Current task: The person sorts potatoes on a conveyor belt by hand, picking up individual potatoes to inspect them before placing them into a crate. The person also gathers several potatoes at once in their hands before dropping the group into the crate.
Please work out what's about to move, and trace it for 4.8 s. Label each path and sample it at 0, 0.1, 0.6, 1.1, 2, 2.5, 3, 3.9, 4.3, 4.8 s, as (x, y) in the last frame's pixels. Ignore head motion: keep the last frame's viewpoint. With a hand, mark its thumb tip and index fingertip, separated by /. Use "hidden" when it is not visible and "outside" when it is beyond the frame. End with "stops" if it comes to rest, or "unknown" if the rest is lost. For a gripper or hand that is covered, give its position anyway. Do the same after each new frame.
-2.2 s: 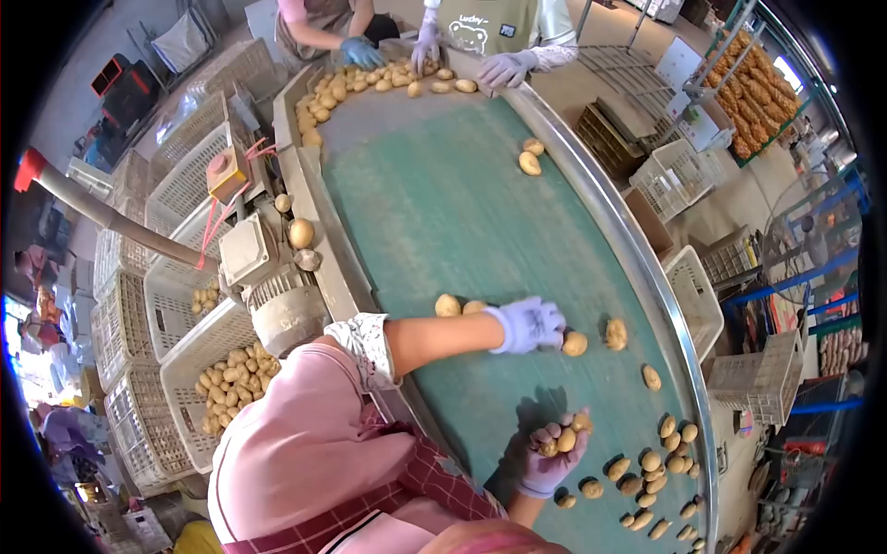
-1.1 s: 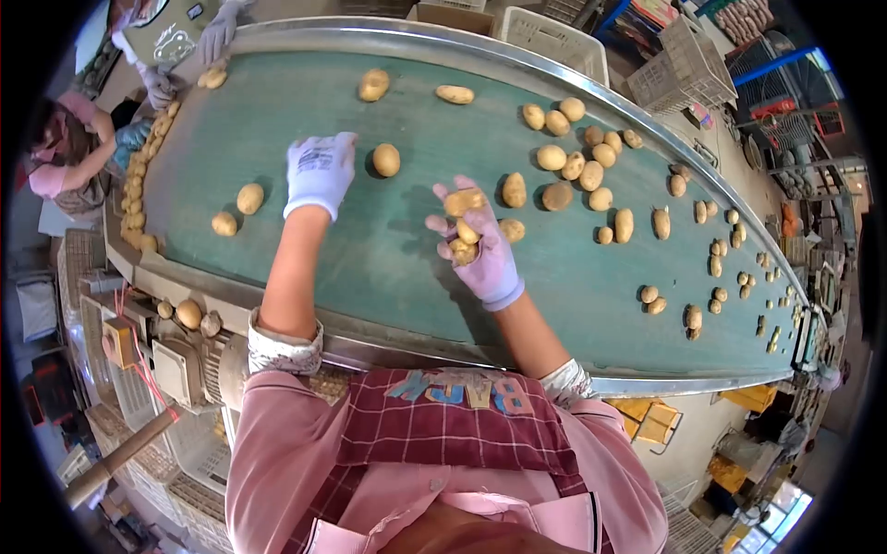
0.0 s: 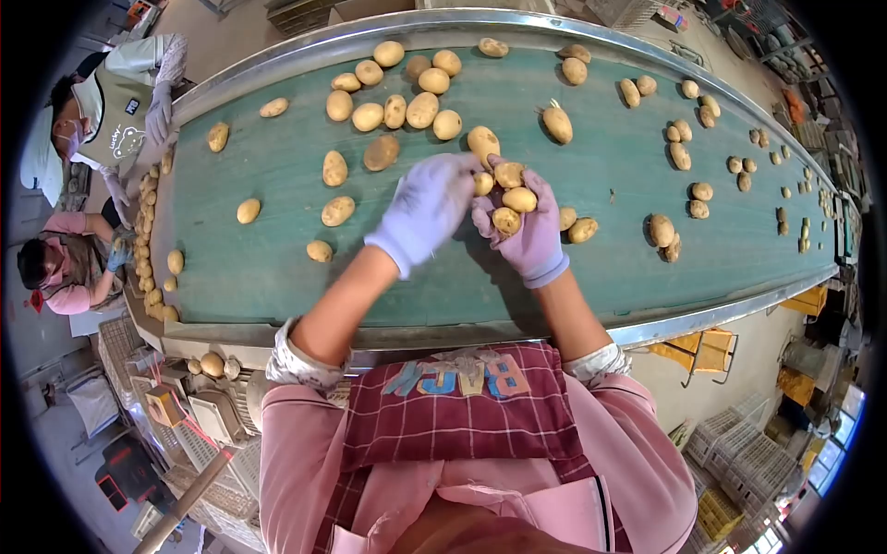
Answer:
handful of small potatoes: (510, 198) (527, 192) (635, 192) hidden hidden hidden hidden hidden hidden hidden
pale yellow potato: (446, 125) (461, 139) (529, 216) (714, 243) (746, 189) (768, 183) hidden hidden hidden hidden
oblong yellow potato: hidden hidden hidden hidden hidden (706, 167) (730, 164) (745, 162) (745, 162) hidden
rough brown potato: hidden hidden hidden hidden (776, 168) (776, 168) (776, 168) (776, 168) (777, 178) (796, 160)
left hand: (463, 185)/(470, 161) (460, 130)/(467, 107) (540, 223)/(538, 209) (711, 267)/(712, 219) (699, 142)/(698, 107) (745, 165)/(735, 150) (766, 170)/(752, 149) (792, 182)/(783, 185) (795, 249)/(784, 242) (770, 158)/(764, 148)
right hand: (537, 174)/(496, 164) (554, 167)/(513, 154) (660, 174)/(633, 164) (689, 447)/(691, 444) (744, 192)/(730, 177) (769, 183)/(754, 171) (764, 187)/(763, 146) (806, 201)/(793, 187) (801, 173)/(794, 175) (817, 169)/(808, 157)

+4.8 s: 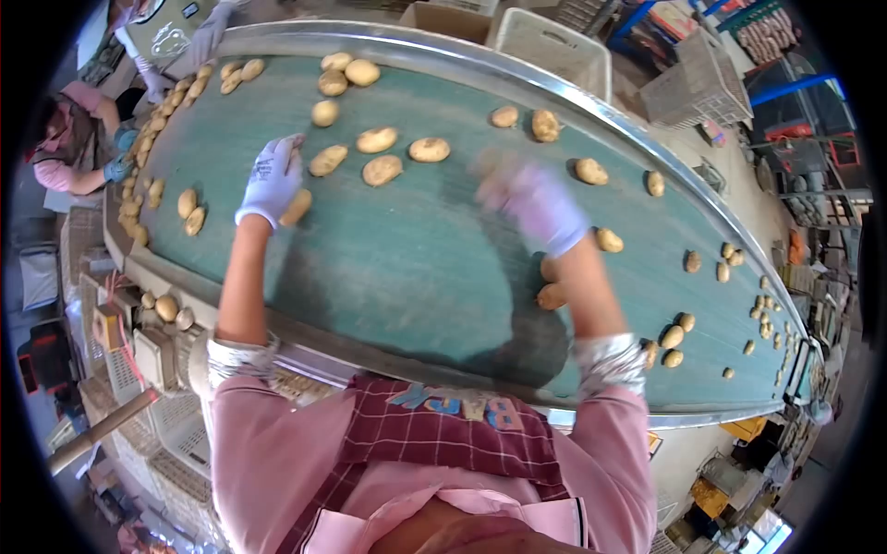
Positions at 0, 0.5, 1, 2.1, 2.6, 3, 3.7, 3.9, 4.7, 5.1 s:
pale oval potato: (654, 184) (654, 184) (654, 184) (719, 130) hidden hidden hidden hidden hidden hidden
long yellow potato: hidden hidden hidden hidden (654, 302) (635, 387) (635, 387) (635, 387) hidden hidden
handful of small yellow potatoes: hidden hidden hidden hidden hidden hidden hidden hidden (678, 412) (708, 415)
left hand: (294, 150)/(300, 139) (491, 116)/(506, 91) (526, 47)/(517, 34) (432, 157)/(396, 135) (545, 228)/(520, 207) (366, 262)/(365, 235) (506, 244)/(489, 217) (536, 260)/(522, 232) (692, 414)/(690, 384) (568, 426)/(539, 407)
right hand: (504, 169)/(488, 151) (539, 258)/(537, 231) (616, 303)/(611, 283) (739, 183)/(724, 165) (632, 329)/(630, 299) (709, 184)/(694, 171) (599, 306)/(597, 281) (590, 207)/(589, 181) (702, 402)/(683, 391) (717, 402)/(701, 406)

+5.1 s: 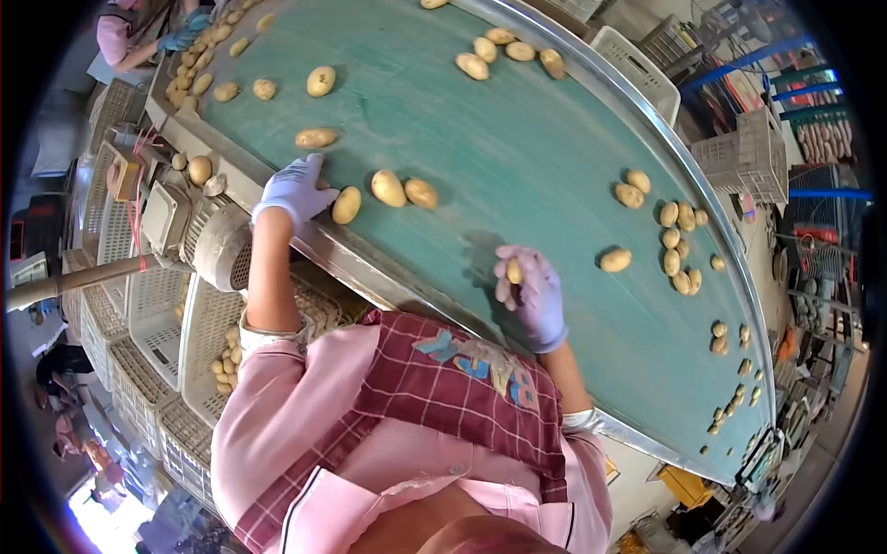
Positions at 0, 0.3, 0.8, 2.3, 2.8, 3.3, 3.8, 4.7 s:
handful of small yellow potatoes: (514, 271) (529, 270) (578, 294) (676, 337) (684, 381) (696, 392) (713, 406) (715, 417)
tan oval potato: hidden (519, 230) (574, 282) hidden hidden hidden hidden hidden
round yellow potato: hidden hidden hidden hidden (687, 292) (706, 381) (717, 401) hidden
left hand: (335, 189)/(322, 165) (524, 261)/(539, 216) (593, 306)/(605, 257) (646, 124)/(633, 111) (725, 267)/(710, 263) (711, 388)/(710, 371) (743, 347)/(744, 336) (720, 389)/(716, 388)
right hand: (525, 253)/(504, 253) (555, 247)/(523, 239) (596, 271)/(563, 280) (692, 331)/(687, 313) (698, 361)/(687, 370) (715, 370)/(702, 378) (729, 387)/(715, 401) (725, 408)/(719, 401)

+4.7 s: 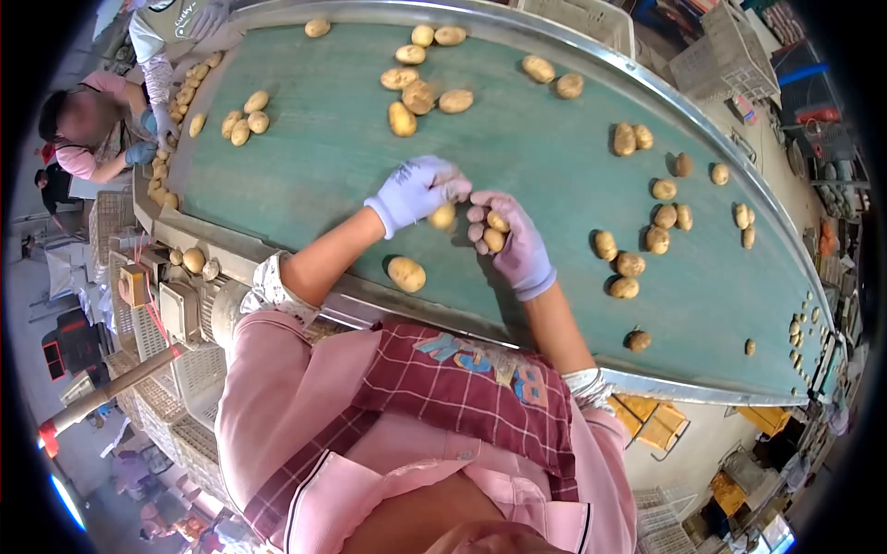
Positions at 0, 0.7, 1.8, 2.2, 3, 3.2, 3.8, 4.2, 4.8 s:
handful of small yellow potatoes: (495, 231) (676, 271) hidden hidden (696, 337) (712, 342) hidden hidden hidden
sprouted yellow potato: hidden (509, 288) (509, 288) (509, 288) (509, 288) (539, 294) (700, 305) (725, 281) hidden
left hand: (460, 177)/(459, 182) (485, 178)/(473, 172) (626, 152)/(613, 149) (551, 244)/(533, 233) (626, 344)/(610, 341) (651, 362)/(632, 340) (759, 351)/(754, 343) (461, 223)/(411, 223) (739, 171)/(739, 154)
right hand: (502, 202)/(479, 198) (698, 249)/(673, 256) (709, 301)/(701, 299) (715, 326)/(708, 322) (685, 338)/(691, 311) (702, 346)/(705, 321) (731, 369)/(725, 354) (739, 360)/(733, 348) (749, 353)/(742, 343)

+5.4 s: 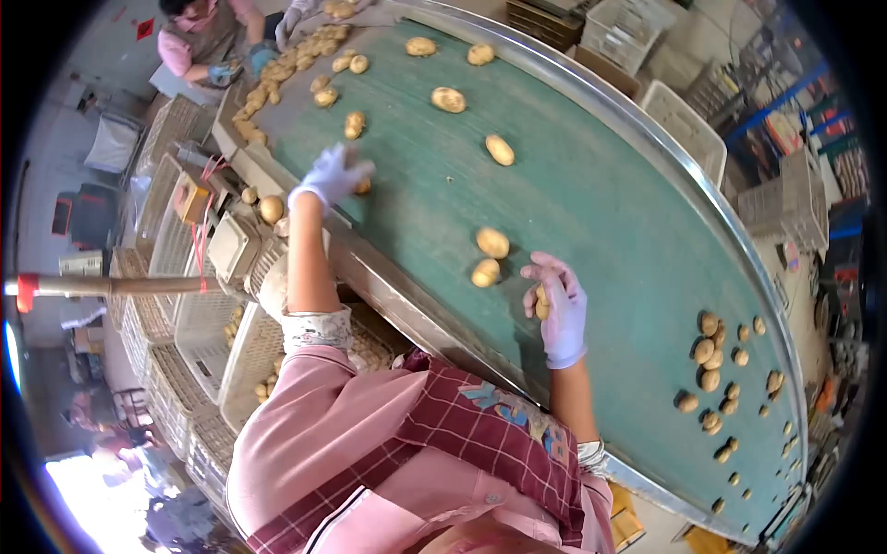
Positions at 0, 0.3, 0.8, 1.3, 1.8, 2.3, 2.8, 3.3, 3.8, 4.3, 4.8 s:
handful of small yellow potatoes: (542, 301) (548, 319) (622, 373) (637, 371) (736, 444) (754, 435) (760, 441) (769, 443) (779, 461) (770, 474) (771, 482)
spotted yellow potato: hidden hidden hidden hidden hidden hidden hidden hidden hidden (779, 449) (761, 445)
left hand: (362, 166)/(355, 148) (396, 192)/(428, 166) (610, 279)/(597, 307) (651, 308)/(652, 329) (712, 388)/(735, 368) (777, 294)/(775, 279) (771, 370)/(779, 357) (758, 450)/(780, 427) (765, 475)/(785, 461) (784, 471)/(795, 449) (727, 322)/(732, 297)
right hand: (548, 268)/(536, 259) (556, 287)/(539, 275) (639, 346)/(619, 331) (675, 365)/(656, 331) (759, 438)/(753, 435) (771, 429)/(768, 420) (779, 438)/(777, 414) (782, 443)/(785, 417) (787, 459)/(790, 435) (782, 469)/(785, 453) (784, 477)/(784, 463)

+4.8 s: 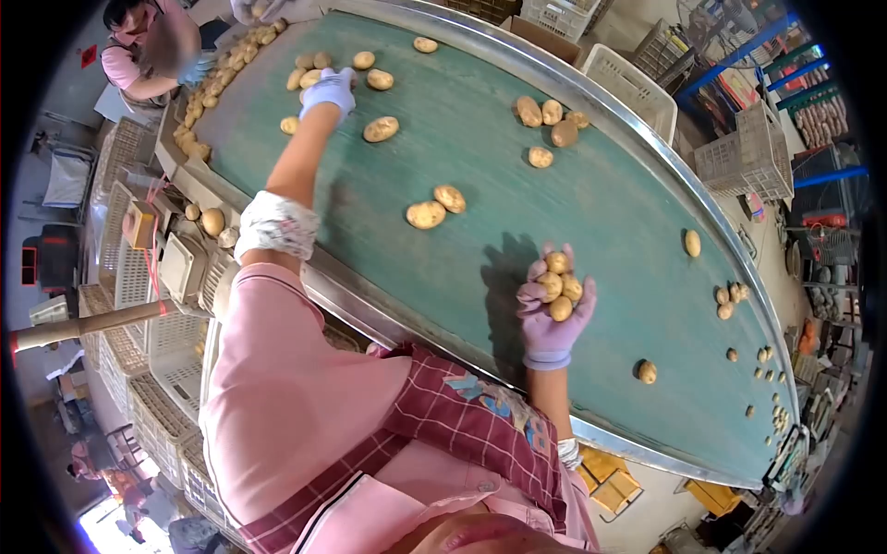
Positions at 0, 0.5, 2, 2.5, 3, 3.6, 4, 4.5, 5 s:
handful of small yellow potatoes: (559, 285) (542, 266) outside hidden hidden hidden hidden hidden hidden
small brown potato: hidden hidden hidden hidden hidden hidden (689, 156) (689, 156) (618, 398)
left hand: (350, 100)/(353, 83) (437, 134)/(481, 151) (660, 461)/(674, 452) (562, 385)/(569, 359) unknown
right hand: (593, 283)/(569, 251) (589, 257)/(559, 222) outside (614, 531)/(615, 529) unknown

